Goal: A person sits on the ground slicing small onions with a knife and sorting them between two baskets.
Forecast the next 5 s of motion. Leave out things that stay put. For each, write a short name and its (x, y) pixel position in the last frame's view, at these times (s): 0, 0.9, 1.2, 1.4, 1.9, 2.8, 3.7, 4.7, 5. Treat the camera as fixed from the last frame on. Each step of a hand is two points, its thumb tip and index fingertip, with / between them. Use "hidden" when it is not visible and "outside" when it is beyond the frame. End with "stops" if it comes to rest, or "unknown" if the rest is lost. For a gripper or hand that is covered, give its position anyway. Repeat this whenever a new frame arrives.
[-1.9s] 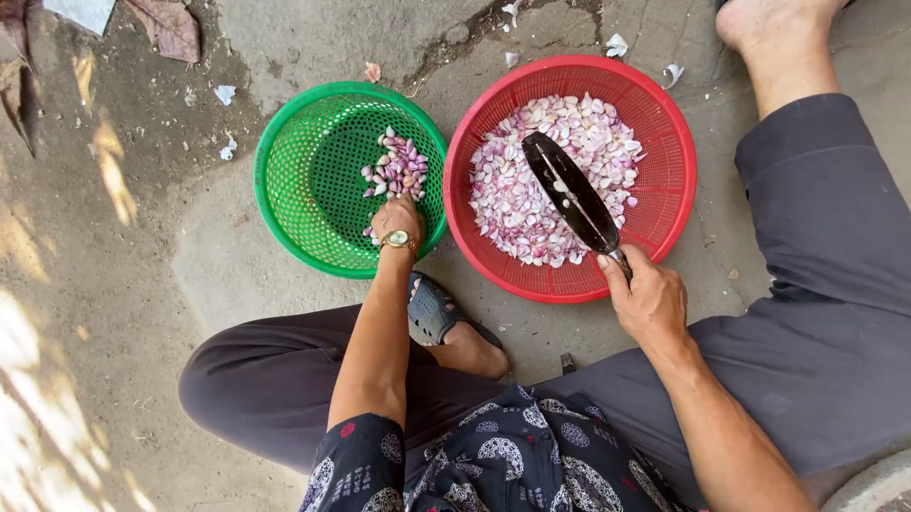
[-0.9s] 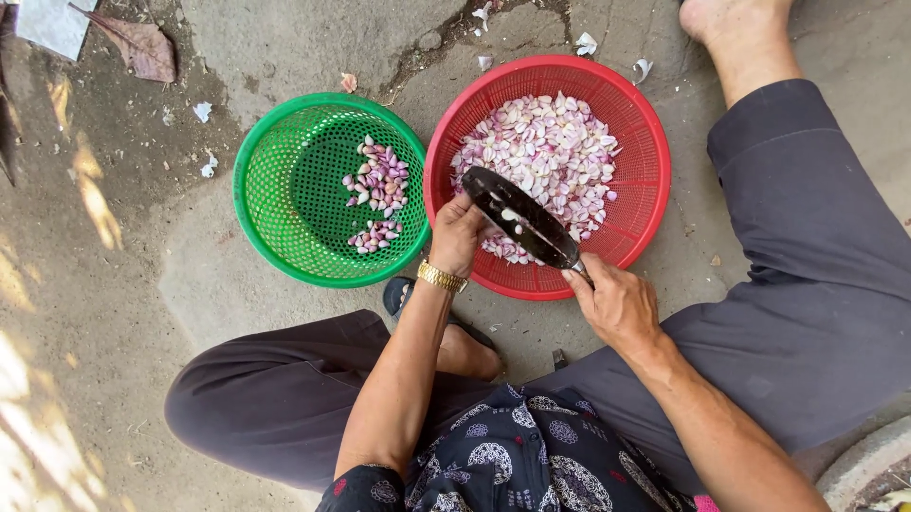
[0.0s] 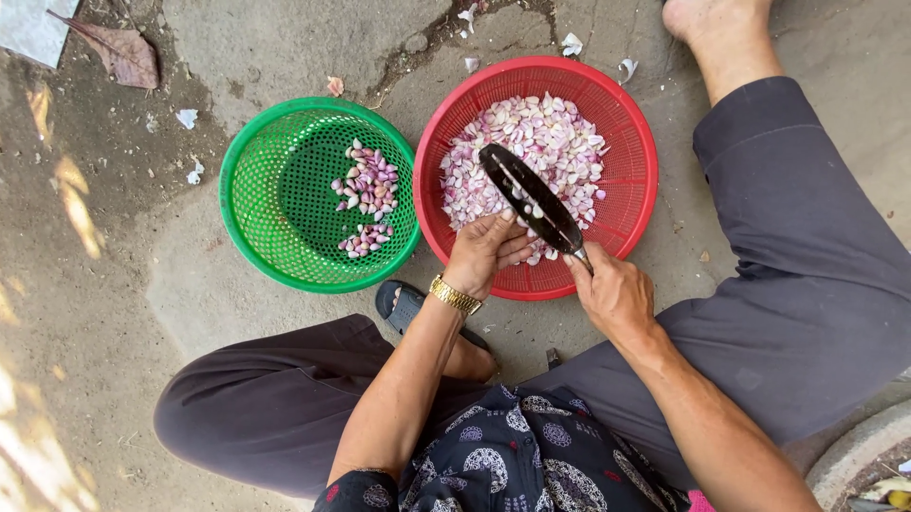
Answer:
dark slotted slicing knife: (535, 203) (524, 218) (525, 214) (548, 192) (553, 182) (549, 187) (534, 196) (522, 205) (512, 219)
left hand: (507, 212)/(518, 224) (489, 203)/(499, 209) (495, 204)/(511, 213) (529, 234)/(527, 221) (375, 219)/(376, 222) (379, 205)/(382, 203) (391, 223)/(386, 216) (412, 172)/(429, 170) (460, 194)/(476, 193)

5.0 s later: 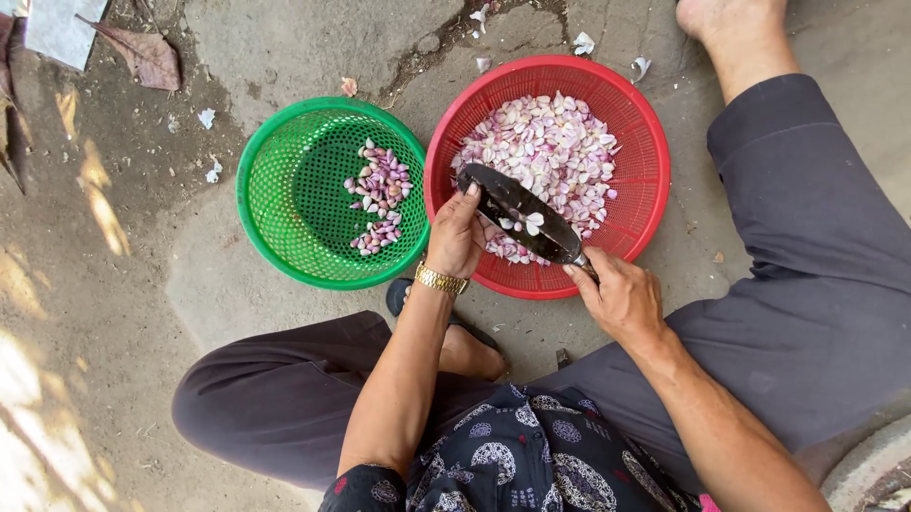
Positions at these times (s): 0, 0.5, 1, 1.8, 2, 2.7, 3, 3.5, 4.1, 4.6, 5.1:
dark slotted slicing knife: (524, 216) (527, 214) (537, 207) (561, 190) (550, 196) (544, 200) (547, 201) (527, 222) (529, 223) (536, 218) (535, 217)
small peeled shallot: hidden hidden hidden hidden hidden (449, 184) (492, 207) (489, 210) (493, 211) (506, 212) (507, 213)
left hand: (472, 190)/(489, 190) (479, 186)/(503, 202) (496, 204)/(512, 206) (398, 198)/(396, 193) (391, 217)/(395, 223) (445, 178)/(453, 191) (489, 202)/(491, 200) (486, 200)/(502, 205) (492, 199)/(506, 204) (503, 204)/(518, 208) (504, 208)/(514, 219)
right hand: (571, 271)/(583, 258) (575, 269)/(584, 260) (580, 266)/(589, 256) (591, 257)/(604, 250) (582, 260)/(595, 254) (580, 261)/(590, 258) (582, 262)/(591, 259) (574, 277)/(583, 266) (575, 279)/(584, 271) (582, 271)/(586, 270) (578, 273)/(589, 265)

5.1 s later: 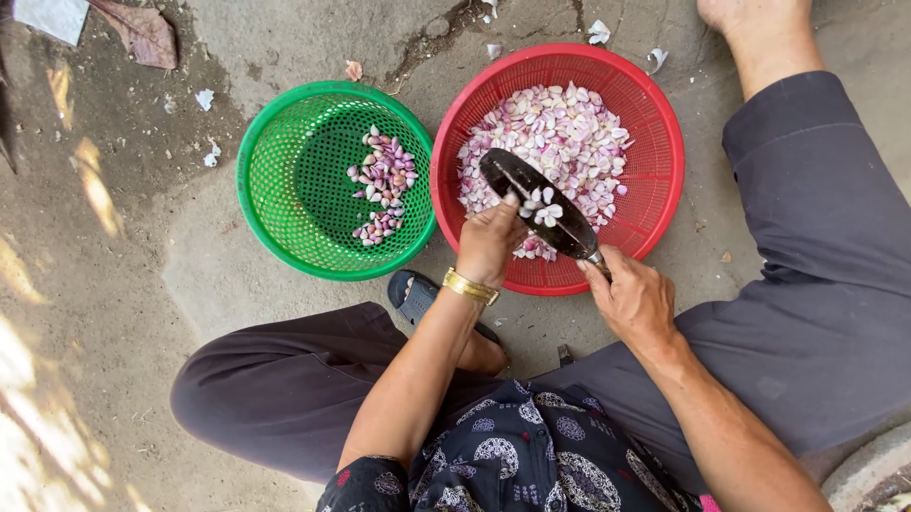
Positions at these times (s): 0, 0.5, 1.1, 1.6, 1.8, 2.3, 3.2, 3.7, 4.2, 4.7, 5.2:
dark slotted slicing knife: (542, 208) (559, 189) (556, 184) (531, 218) (538, 207) (542, 204) (547, 206) (563, 195) (560, 191) (542, 202) (535, 210)
left hand: (511, 198)/(521, 210) (394, 204)/(397, 203) (389, 186)/(392, 186) (469, 175)/(495, 182) (494, 196)/(510, 205) (506, 192)/(520, 204) (478, 185)/(511, 183) (379, 200)/(379, 196) (400, 218)/(392, 210) (463, 174)/(474, 179) (492, 185)/(509, 200)
right hand: (586, 266)/(596, 258) (591, 251)/(602, 248) (588, 247)/(598, 245) (577, 270)/(586, 257) (581, 264)/(593, 254) (584, 264)/(597, 257) (591, 264)/(606, 250) (598, 257)/(612, 247) (593, 253)/(607, 243) (586, 259)/(597, 247) (583, 264)/(594, 253)

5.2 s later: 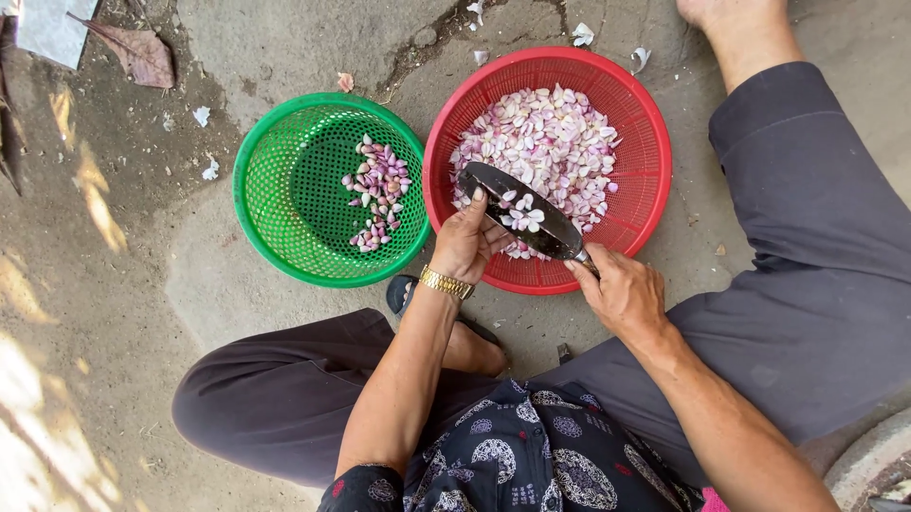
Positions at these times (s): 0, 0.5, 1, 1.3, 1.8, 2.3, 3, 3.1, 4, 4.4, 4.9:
dark slotted slicing knife: (525, 215) (530, 213) (549, 191) (549, 192) (544, 199) (540, 200) (530, 205) (519, 217) (536, 201) (525, 212) (527, 217)
left hand: (480, 192)/(499, 206) (502, 204)/(510, 212) (517, 241)/(513, 235) (377, 200)/(380, 200) (393, 228)/(382, 222) (392, 218)/(381, 215) (454, 177)/(474, 183) (467, 180)/(487, 186) (503, 205)/(522, 220) (488, 197)/(505, 210) (490, 197)/(505, 202)
right hand: (574, 267)/(585, 255) (578, 268)/(588, 256) (584, 256)/(599, 244) (585, 256)/(600, 246) (582, 260)/(594, 249) (580, 259)/(590, 248) (573, 261)/(583, 247) (572, 265)/(580, 252) (575, 259)/(586, 248) (576, 264)/(584, 256) (576, 268)/(581, 261)

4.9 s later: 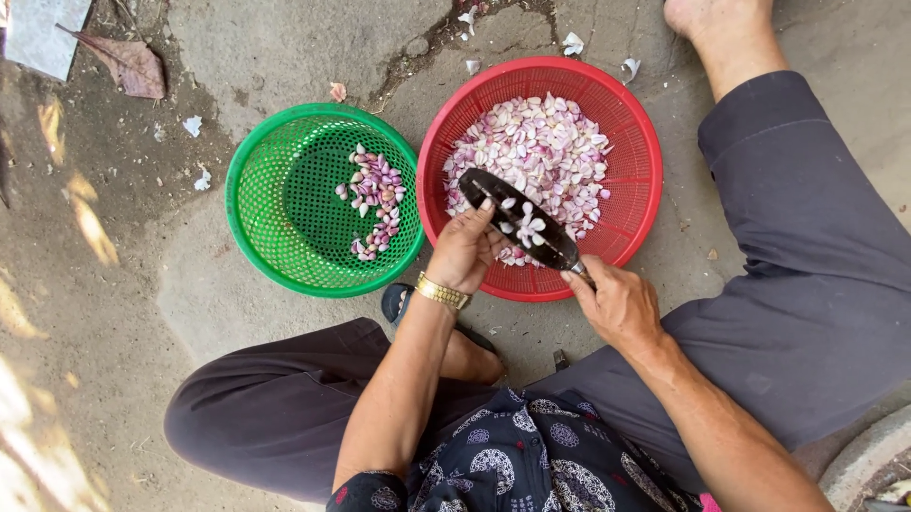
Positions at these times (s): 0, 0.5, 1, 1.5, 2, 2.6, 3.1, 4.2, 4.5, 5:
dark slotted slicing knife: (522, 223) (525, 220) (566, 181) (564, 182) (519, 225) (526, 215) (546, 191) (531, 195) (522, 205) (526, 206)
left hand: (486, 204)/(501, 208) (496, 207)/(505, 212) (480, 215)/(479, 206) (521, 200)/(516, 195) (465, 186)/(492, 187) (477, 195)/(503, 206) (441, 196)/(439, 193) (407, 228)/(404, 234) (439, 215)/(442, 222) (492, 208)/(509, 211)
right hand: (572, 274)/(577, 267) (572, 275)/(578, 267) (591, 249)/(586, 264) (590, 250)/(586, 266) (572, 275)/(580, 261) (574, 269)/(583, 258) (579, 254)/(594, 242) (575, 251)/(583, 246) (574, 252)/(579, 250) (571, 255)/(574, 256)

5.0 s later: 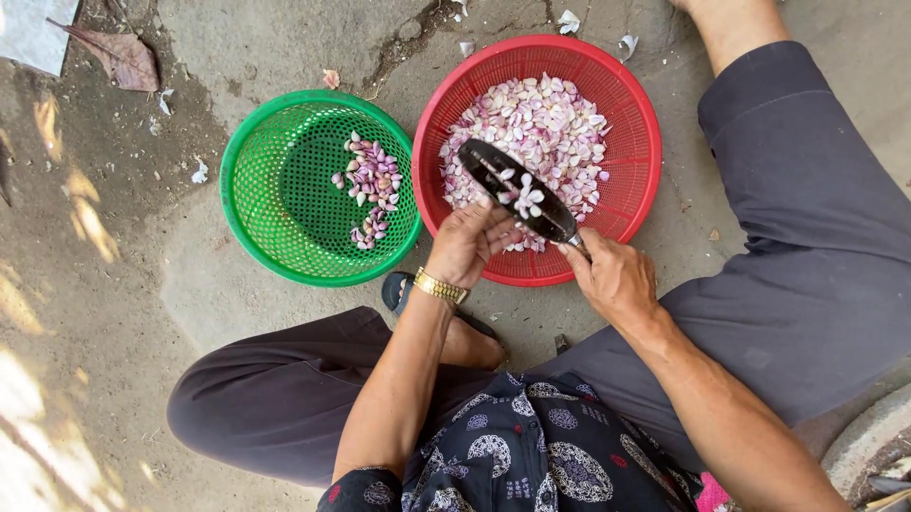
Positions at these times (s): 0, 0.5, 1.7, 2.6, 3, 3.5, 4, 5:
dark slotted slicing knife: (522, 195) (517, 203) (539, 176) (517, 204) (517, 207) (517, 207) (526, 188) (518, 203)
small peeled shallot: hidden hidden hidden (475, 195) (474, 193) (489, 204) (513, 210) (481, 197)
left hand: (488, 198)/(505, 200) (484, 202)/(493, 200) (377, 228)/(371, 226) (468, 187)/(495, 194) (467, 189)/(490, 196) (487, 197)/(494, 193) (515, 202)/(518, 209) (478, 192)/(494, 199)
right hand: (570, 244)/(573, 244) (567, 258)/(577, 244) (573, 238)/(586, 232) (565, 258)/(575, 244) (565, 259)/(571, 253) (565, 262)/(574, 252) (569, 245)/(578, 235) (567, 257)/(579, 242)

